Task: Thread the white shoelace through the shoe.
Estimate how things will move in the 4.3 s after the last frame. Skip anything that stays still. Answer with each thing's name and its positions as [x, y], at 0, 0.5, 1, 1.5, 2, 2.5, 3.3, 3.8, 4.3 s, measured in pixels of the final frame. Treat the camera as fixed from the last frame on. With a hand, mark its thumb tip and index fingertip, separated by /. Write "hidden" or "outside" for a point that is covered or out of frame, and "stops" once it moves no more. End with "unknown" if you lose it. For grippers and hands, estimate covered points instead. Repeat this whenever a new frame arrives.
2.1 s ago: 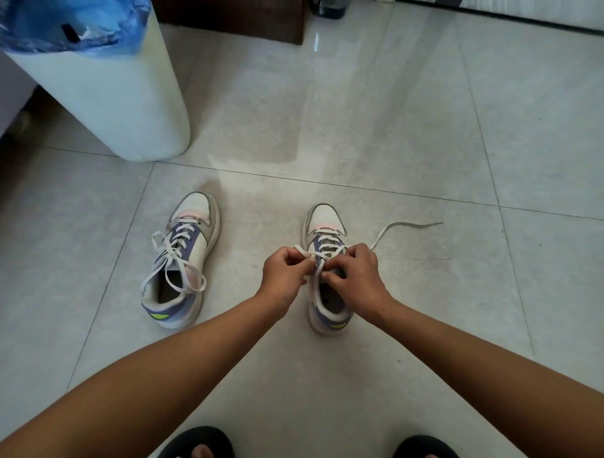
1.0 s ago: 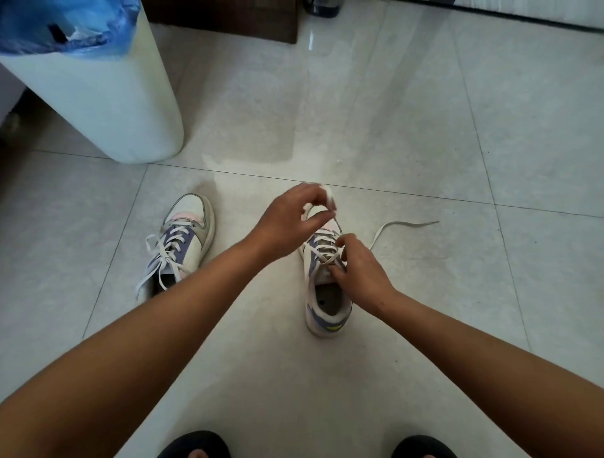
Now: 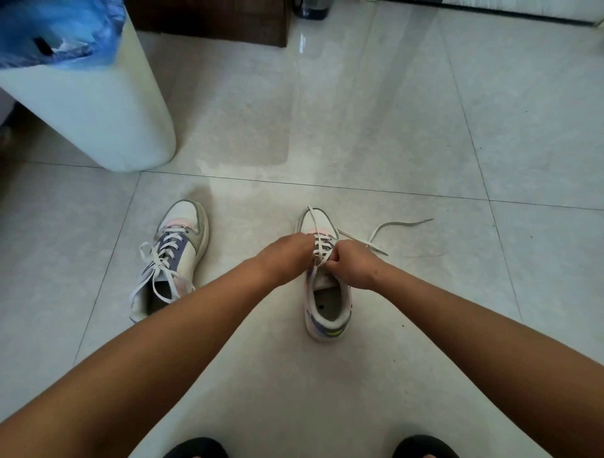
white and purple sneaker: [324, 273] [325, 277] [327, 279] [328, 279] [326, 279] [312, 274] [295, 263] [297, 262] [289, 262]
white shoelace: [322, 249] [315, 253] [304, 253] [313, 252] [325, 252] [336, 253] [337, 255] [305, 217] [270, 218]
left hand: [311, 246]/[310, 244] [287, 246]/[276, 241] [253, 235]/[247, 233] [254, 249]/[247, 230] [303, 281]/[299, 272] [283, 271]/[283, 262] [275, 253]/[265, 254] [294, 211]/[299, 227] [207, 172]/[217, 170]
right hand: [326, 261]/[338, 269] [331, 266]/[341, 274] [331, 265]/[342, 273] [339, 264]/[347, 271] [342, 260]/[345, 249] [396, 245]/[402, 251] [414, 276]/[416, 292] [325, 175]/[311, 177] [301, 238]/[309, 221]

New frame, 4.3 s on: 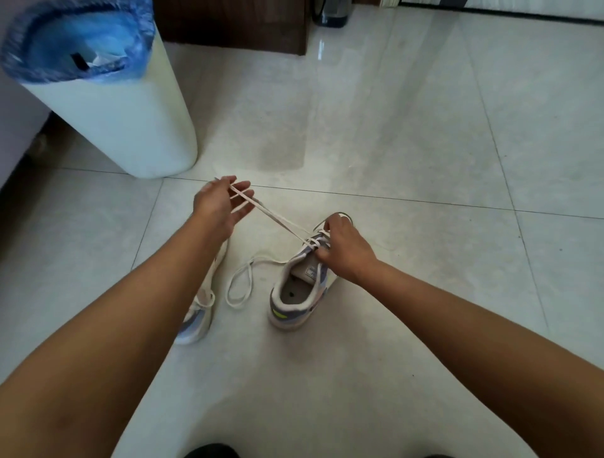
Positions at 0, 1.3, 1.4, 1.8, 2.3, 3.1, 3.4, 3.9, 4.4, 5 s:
white and purple sneaker: [307, 271] [300, 262] [304, 262] [304, 251] [338, 233] hidden hidden hidden hidden hidden
white shoelace: [288, 227] [336, 247] [338, 247] [339, 239] [353, 247] outside hidden hidden hidden hidden
left hand: [228, 181]/[237, 179] [292, 254]/[279, 256] [296, 249]/[282, 254] [302, 243]/[297, 252] [320, 227]/[320, 229] outside unknown
right hand: [319, 247]/[327, 229] [473, 206]/[466, 203] [503, 203]/[498, 199] [542, 192]/[532, 188] [408, 229]/[399, 235] outside unknown

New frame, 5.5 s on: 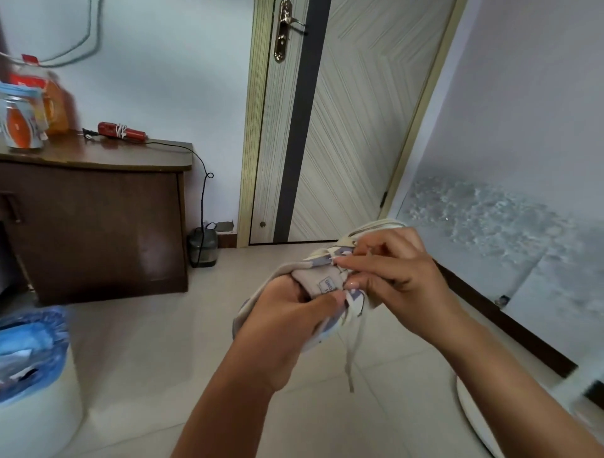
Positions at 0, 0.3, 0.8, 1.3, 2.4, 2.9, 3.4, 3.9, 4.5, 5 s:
white and purple sneaker: [326, 279] [325, 322] [336, 414] [337, 423] [335, 353] [348, 326] [341, 298] [329, 304] [359, 380] [326, 393]
white shoelace: [349, 293] [339, 325] [350, 373] [358, 387] [345, 331] [356, 306] [357, 284] [347, 287] [365, 354] [328, 368]
left hand: [342, 292]/[342, 280] [330, 302]/[338, 313] [319, 358]/[324, 375] [323, 366]/[325, 380] [337, 331]/[337, 327] [342, 308]/[349, 312] [345, 295]/[350, 281] [343, 297]/[346, 286] [336, 349]/[337, 341] [301, 360]/[299, 364]
right hand: [348, 274]/[334, 250] [338, 301]/[344, 296] [413, 318]/[408, 299] [378, 344]/[379, 344] [350, 341]/[352, 317] [365, 315]/[369, 316] [357, 304]/[361, 304] [355, 305]/[355, 308] [353, 326]/[349, 331] [318, 332]/[309, 334]

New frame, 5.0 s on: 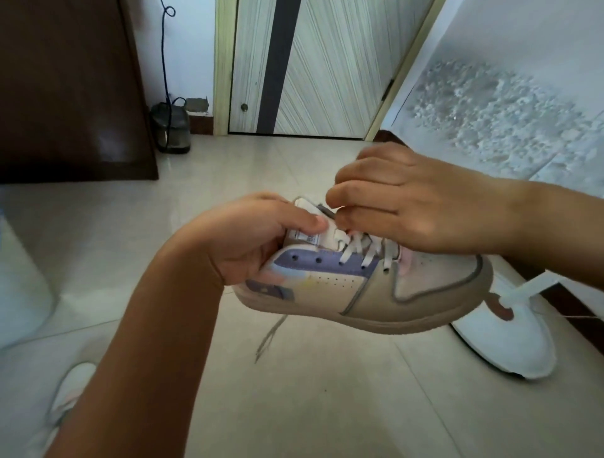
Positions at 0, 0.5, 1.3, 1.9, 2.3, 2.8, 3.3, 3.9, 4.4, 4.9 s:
white and purple sneaker: [359, 274] [364, 287] [326, 264] [308, 299] [278, 330] [267, 336] [270, 344] [267, 351] [253, 389] [192, 431]
white shoelace: [361, 246] [375, 256] [343, 243] [317, 280] [292, 314] [275, 317] [280, 321] [275, 325] [263, 337] [239, 350]
left hand: [325, 236]/[322, 240] [345, 239]/[331, 244] [317, 225]/[310, 235] [294, 243]/[285, 250] [276, 275]/[266, 283] [258, 289]/[252, 301] [266, 300]/[263, 313] [262, 308]/[260, 320] [250, 335]/[245, 349] [191, 379]/[189, 394]
right hand: [351, 201]/[335, 204] [363, 235]/[376, 243] [328, 231]/[330, 226] [317, 240]/[310, 238] [290, 288]/[291, 297] [282, 293]/[279, 310] [278, 298]/[276, 304] [275, 293]/[282, 290] [310, 275]/[314, 273] [346, 267]/[351, 267]

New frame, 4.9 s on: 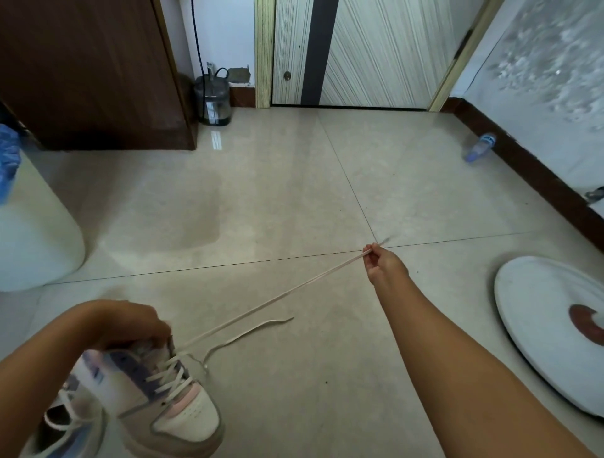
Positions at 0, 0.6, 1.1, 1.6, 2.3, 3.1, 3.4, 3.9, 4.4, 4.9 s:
white and purple sneaker: [151, 392] [152, 389] [226, 339] [229, 343] [223, 313] [211, 241] [231, 224] [206, 286] [213, 350] [210, 362]
white shoelace: [236, 321] [233, 325] [235, 311] [241, 316] [242, 282] [224, 258] [229, 229] [232, 275] [249, 314] [245, 312]
left hand: [161, 339]/[155, 354] [162, 339]/[157, 353] [213, 287]/[218, 300] [222, 287]/[222, 301] [214, 271]/[224, 280] [187, 239]/[200, 227] [211, 241]/[219, 232] [200, 280]/[211, 268] [215, 332]/[223, 338] [237, 317]/[235, 326]
right hand: [367, 248]/[372, 247] [358, 228]/[359, 228] [240, 296]/[232, 291] [232, 301]/[226, 299] [219, 292]/[222, 284] [262, 363]/[261, 353] [226, 253]/[232, 260] [267, 279]/[270, 288] [317, 301]/[316, 298] [304, 311]/[298, 287]

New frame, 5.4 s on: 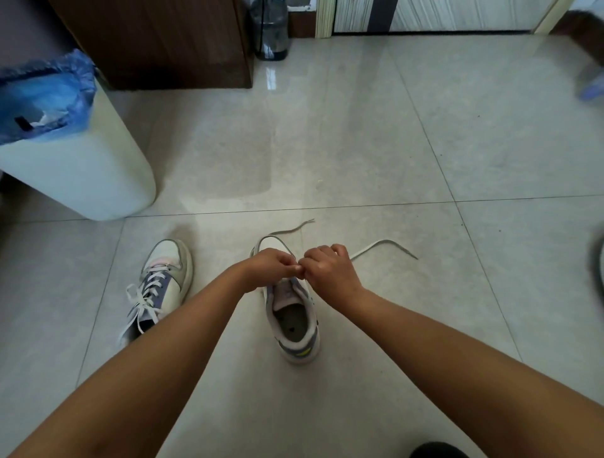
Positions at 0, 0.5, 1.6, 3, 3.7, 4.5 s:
white and purple sneaker: [288, 297] [288, 297] [288, 297] [273, 302] stops
white shoelace: [302, 264] [312, 261] [284, 272] [285, 274] [275, 300] [276, 277]
left hand: [302, 266]/[303, 275] [285, 274]/[283, 287] [278, 293]/[275, 292] [284, 297]/[282, 296] [238, 350]/[233, 346] [279, 292]/[274, 298]
right hand: [308, 270]/[310, 272] [407, 219]/[405, 224] [289, 281]/[290, 273] [297, 308]/[298, 281] [298, 298]/[303, 271] [303, 278]/[301, 277]

